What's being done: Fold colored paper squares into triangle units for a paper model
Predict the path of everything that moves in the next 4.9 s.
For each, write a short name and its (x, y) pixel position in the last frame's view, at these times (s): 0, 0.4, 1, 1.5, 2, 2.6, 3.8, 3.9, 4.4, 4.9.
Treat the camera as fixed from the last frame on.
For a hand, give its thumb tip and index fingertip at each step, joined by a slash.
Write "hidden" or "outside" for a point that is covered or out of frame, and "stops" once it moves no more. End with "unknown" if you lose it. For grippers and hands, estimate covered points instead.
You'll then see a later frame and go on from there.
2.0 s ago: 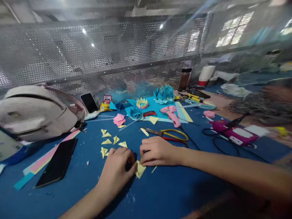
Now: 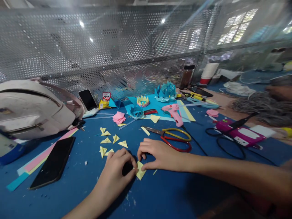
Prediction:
yellow folded paper unit: (141, 171) (141, 174) (141, 176) (141, 178) (141, 177) (139, 166) (139, 167) (138, 168) (136, 167) (138, 169)
left hand: (134, 167)/(135, 169) (134, 170)/(137, 171) (137, 169)/(137, 167) (139, 171)/(139, 170) (137, 172)/(137, 167) (136, 162)/(132, 168) (135, 164)/(133, 171) (135, 164)/(133, 171) (131, 163)/(130, 167) (131, 165)/(131, 170)
right hand: (142, 171)/(142, 162) (140, 173)/(140, 164) (140, 172)/(142, 167) (141, 175)/(142, 167) (139, 173)/(141, 167) (139, 171)/(142, 167) (140, 169)/(143, 168) (140, 169)/(142, 169) (140, 163)/(143, 165) (143, 164)/(142, 165)

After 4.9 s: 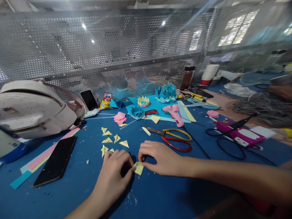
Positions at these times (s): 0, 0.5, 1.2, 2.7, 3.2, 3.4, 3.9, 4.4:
left hand: (132, 164)/(132, 169) (134, 166)/(139, 172) (137, 171)/(140, 174) (127, 189)/(144, 176) (133, 187)/(144, 173) (134, 186)/(143, 173) (127, 182)/(140, 174) (130, 170)/(136, 168)
right hand: (144, 163)/(143, 164) (143, 168)/(143, 169) (146, 172)/(142, 171) (141, 175)/(131, 172) (143, 170)/(139, 169) (145, 168)/(144, 169) (145, 167)/(153, 168) (144, 170)/(145, 166)

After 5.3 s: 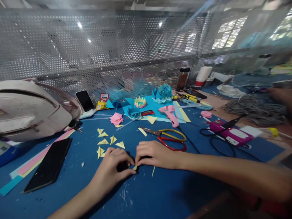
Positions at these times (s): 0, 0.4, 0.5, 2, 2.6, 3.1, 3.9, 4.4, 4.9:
yellow folded paper unit: (135, 167) (136, 168) (135, 166) (134, 159) (136, 159) (135, 156) (136, 169) (136, 168) (138, 169)
left hand: (137, 171)/(134, 166) (137, 172)/(133, 166) (136, 169)/(132, 166) (135, 155)/(134, 158) (139, 163)/(139, 160) (136, 156)/(134, 156) (133, 183)/(139, 177) (134, 183)/(139, 177) (137, 186)/(140, 176)
right hand: (136, 166)/(137, 167) (137, 161)/(138, 164) (139, 159)/(139, 162) (142, 152)/(135, 151) (135, 158)/(137, 153) (137, 155)/(140, 159) (137, 170)/(133, 169) (136, 168)/(137, 169) (138, 168)/(140, 167)

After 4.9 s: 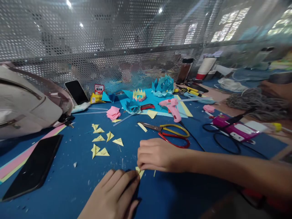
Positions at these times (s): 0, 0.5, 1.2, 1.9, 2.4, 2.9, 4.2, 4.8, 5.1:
yellow folded paper unit: (140, 172) (140, 172) (140, 172) (143, 182) (96, 139) stops
yellow paper piece: (116, 121) (116, 121) (116, 121) (116, 121) (110, 120) (121, 154) (126, 157) (128, 159) (127, 159)
left hand: (139, 193)/(141, 179) (145, 215)/(145, 185) (145, 195)/(148, 178) (136, 180)/(143, 181) (101, 137)/(100, 134) (131, 156)/(124, 154) (128, 154)/(125, 153) (129, 154)/(127, 158) (129, 155)/(126, 156)
right hand: (139, 170)/(141, 167) (146, 174)/(150, 169) (144, 169)/(152, 169) (115, 118)/(115, 113) (111, 120)/(111, 118) (122, 160)/(125, 151) (131, 164)/(130, 157) (132, 161)/(129, 156) (133, 162)/(128, 156)

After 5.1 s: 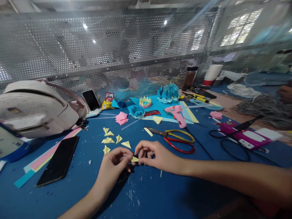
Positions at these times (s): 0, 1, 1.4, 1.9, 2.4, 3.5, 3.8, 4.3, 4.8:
left hand: (136, 154)/(133, 156) (137, 157)/(134, 160) (140, 156)/(135, 160) (141, 157)/(136, 161) (139, 155)/(135, 158) (138, 153)/(134, 153) (141, 159)/(135, 155) (135, 154)/(131, 150) (141, 161)/(134, 156)
right hand: (139, 161)/(136, 156) (137, 160)/(138, 159) (139, 157)/(138, 156) (141, 161)/(141, 160) (138, 154)/(142, 152) (135, 159)/(139, 156) (135, 161)/(139, 156) (135, 157)/(138, 156) (136, 158)/(139, 159)

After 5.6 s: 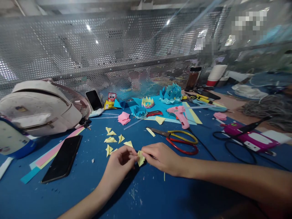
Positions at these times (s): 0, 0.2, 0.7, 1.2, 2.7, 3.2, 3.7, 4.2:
right hand: (142, 154)/(150, 161) (141, 155)/(151, 161) (142, 151)/(150, 159) (141, 152)/(150, 159) (140, 152)/(143, 151) (141, 151)/(144, 149) (141, 152)/(141, 153) (140, 152)/(139, 150)

